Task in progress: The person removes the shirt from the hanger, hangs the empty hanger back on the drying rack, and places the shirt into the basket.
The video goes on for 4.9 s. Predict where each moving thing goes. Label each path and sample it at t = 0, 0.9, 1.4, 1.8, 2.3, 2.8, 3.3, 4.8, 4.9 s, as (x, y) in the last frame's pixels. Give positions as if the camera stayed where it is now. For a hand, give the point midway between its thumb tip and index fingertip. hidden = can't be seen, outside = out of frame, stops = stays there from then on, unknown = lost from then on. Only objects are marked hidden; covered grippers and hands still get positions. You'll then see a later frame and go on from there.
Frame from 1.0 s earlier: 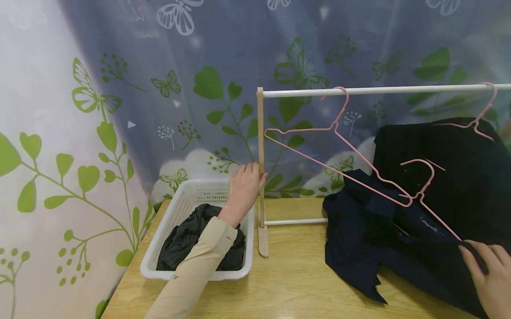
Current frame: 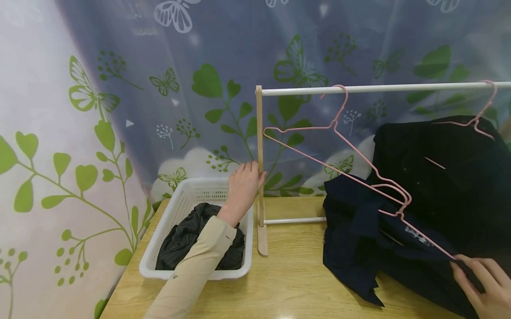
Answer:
navy blue shirt: (391, 246) (363, 248) (356, 246) (352, 246) (342, 246) (329, 248) (311, 252) (314, 255) (313, 256)
pink wire hanger: (398, 228) (364, 221) (362, 216) (358, 211) (349, 200) (329, 198) (301, 205) (292, 212) (291, 212)
left hand: (261, 172) (261, 171) (265, 179) (272, 196) (258, 202) (244, 206) (227, 218) (245, 220) (247, 218)
right hand: (448, 257) (411, 244) (412, 238) (409, 230) (397, 213) (371, 203) (350, 212) (341, 213) (340, 214)

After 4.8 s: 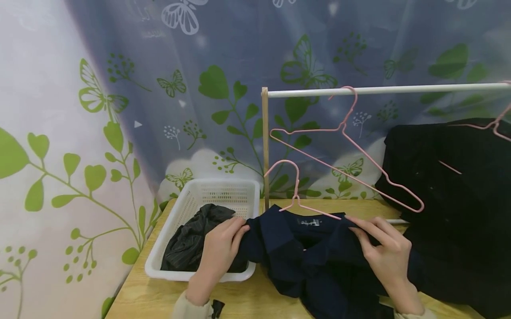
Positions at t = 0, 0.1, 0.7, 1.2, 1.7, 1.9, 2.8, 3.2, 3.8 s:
pink wire hanger: (297, 216) (297, 216) (295, 224) (291, 225) (280, 217) (279, 216) (281, 217) (277, 217) (290, 228)
left hand: (250, 223) (252, 221) (273, 212) (270, 216) (258, 210) (258, 211) (259, 212) (255, 210) (265, 214)
right hand: (348, 219) (347, 219) (347, 219) (343, 220) (383, 207) (380, 203) (387, 213) (381, 211) (340, 229)

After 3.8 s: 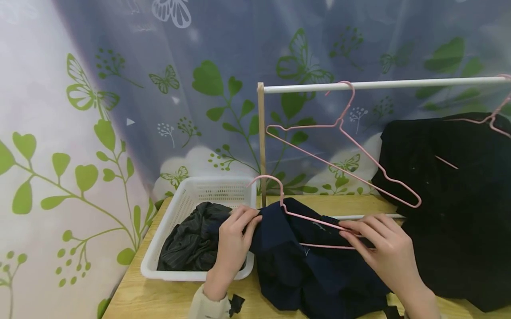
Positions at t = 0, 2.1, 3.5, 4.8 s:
pink wire hanger: (287, 226) (400, 186) (306, 151) (302, 150)
left hand: (262, 212) (253, 209) (255, 210) (307, 252)
right hand: (338, 226) (450, 201) (341, 166) (332, 244)

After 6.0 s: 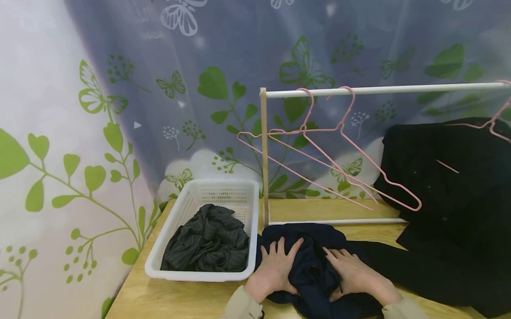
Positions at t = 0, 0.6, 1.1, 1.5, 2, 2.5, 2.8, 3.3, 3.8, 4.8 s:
navy blue shirt: (313, 268) (311, 272) (315, 257) (299, 233) (243, 180) (224, 176) (218, 192) (220, 202) (218, 202) (209, 200)
left hand: (300, 259) (298, 257) (302, 235) (287, 211) (240, 168) (228, 165) (227, 178) (232, 202) (221, 214) (255, 209)
right hand: (320, 267) (311, 259) (317, 236) (300, 213) (255, 175) (230, 183) (235, 201) (236, 203) (231, 218) (281, 213)

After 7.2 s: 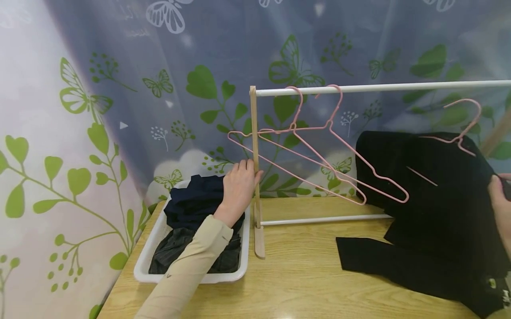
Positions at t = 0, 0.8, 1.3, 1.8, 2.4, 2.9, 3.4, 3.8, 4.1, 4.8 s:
black shirt: (435, 213) (420, 241) (418, 248) (418, 248) (398, 247) (372, 251) (358, 253) (353, 248) (344, 245) (311, 240)
pink wire hanger: (455, 158) (415, 210) (410, 226) (410, 228) (389, 232) (357, 232) (345, 230) (341, 222) (340, 216) (304, 207)
left hand: (257, 168) (257, 169) (258, 168) (258, 169) (258, 168) (258, 168) (258, 171) (257, 187) (249, 198) (219, 194)
right hand: (486, 174) (455, 221) (449, 239) (450, 244) (430, 246) (393, 236) (378, 232) (374, 226) (371, 219) (349, 219)

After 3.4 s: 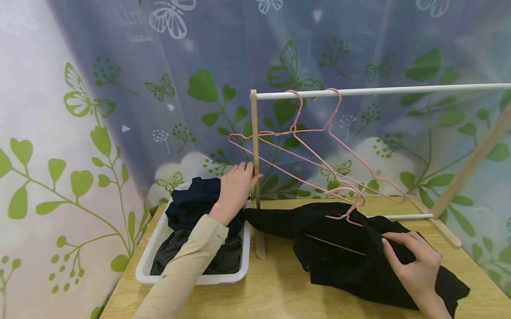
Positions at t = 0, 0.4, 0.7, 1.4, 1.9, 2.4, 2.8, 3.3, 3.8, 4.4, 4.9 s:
black shirt: (358, 253) (353, 249) (344, 246) (311, 241) (305, 246) (308, 251) (316, 249) (316, 251) (320, 251) (317, 250) (323, 251)
pink wire hanger: (344, 230) (341, 223) (339, 217) (304, 208) (290, 207) (276, 216) (278, 215) (272, 218) (264, 210) (265, 208) (275, 214)
left hand: (258, 173) (258, 188) (249, 199) (220, 195) (211, 211) (230, 215) (251, 204) (251, 203) (243, 200) (244, 202) (252, 207)
right hand: (377, 232) (373, 226) (370, 220) (349, 219) (352, 213) (341, 213) (343, 213) (341, 214) (375, 202) (344, 204) (371, 205)

